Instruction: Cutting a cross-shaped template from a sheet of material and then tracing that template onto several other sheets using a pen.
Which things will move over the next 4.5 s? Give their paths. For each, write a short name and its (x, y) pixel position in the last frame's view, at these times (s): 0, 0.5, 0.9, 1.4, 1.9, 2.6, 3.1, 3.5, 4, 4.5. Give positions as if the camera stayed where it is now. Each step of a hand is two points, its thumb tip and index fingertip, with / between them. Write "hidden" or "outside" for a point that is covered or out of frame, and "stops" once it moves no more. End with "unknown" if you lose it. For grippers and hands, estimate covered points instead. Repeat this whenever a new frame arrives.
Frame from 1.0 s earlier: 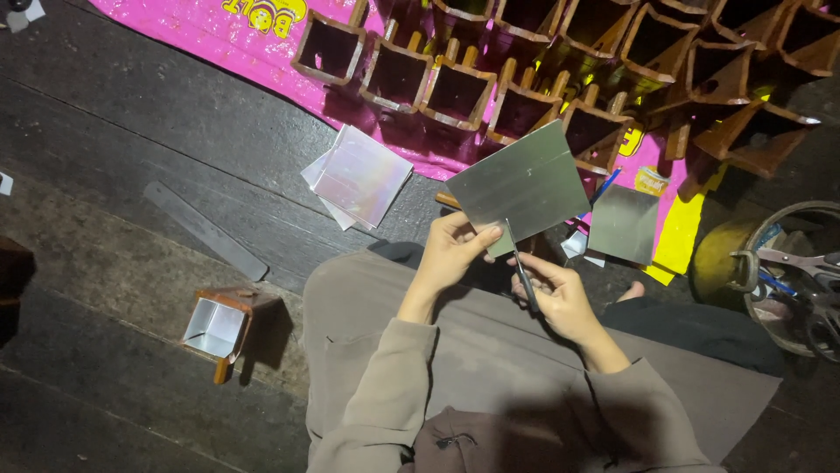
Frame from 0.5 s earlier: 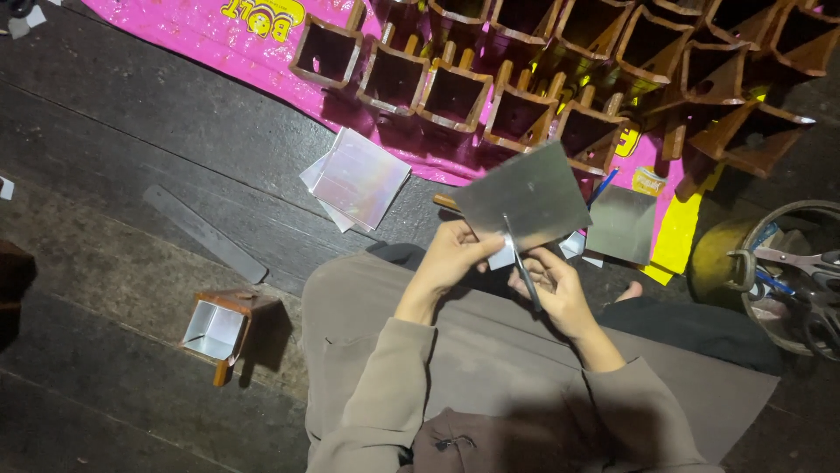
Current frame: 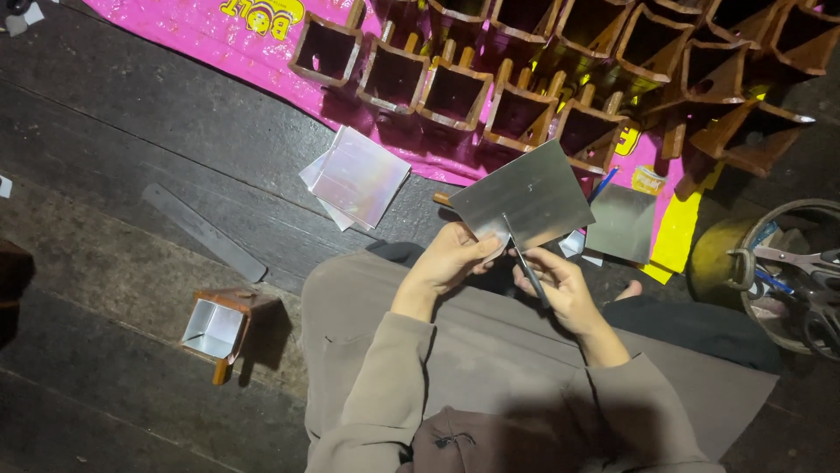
square scored metal sheet: (524, 198) (487, 165) (534, 196) (538, 203) (542, 205) (485, 176) (476, 170) (477, 171) (457, 175) (466, 180)
black-handled scissors: (530, 273) (522, 279) (561, 256) (574, 269) (592, 271) (607, 249) (552, 262) (542, 262) (518, 271) (520, 276)
left hand: (505, 242)/(505, 237) (490, 216)/(493, 221) (532, 235)/(525, 255) (521, 240)/(511, 255) (520, 240)/(520, 249) (471, 218)/(473, 229) (458, 210)/(460, 223) (456, 201)/(460, 211) (476, 206)/(474, 204) (484, 213)/(466, 227)
right hand: (518, 279)/(520, 253) (500, 298)/(513, 262) (553, 243)/(560, 243) (546, 260)/(548, 263) (550, 261)/(573, 260) (580, 234)/(610, 223) (538, 277)/(539, 244) (536, 285)/(533, 250) (510, 292)/(509, 254) (513, 290)/(503, 258)

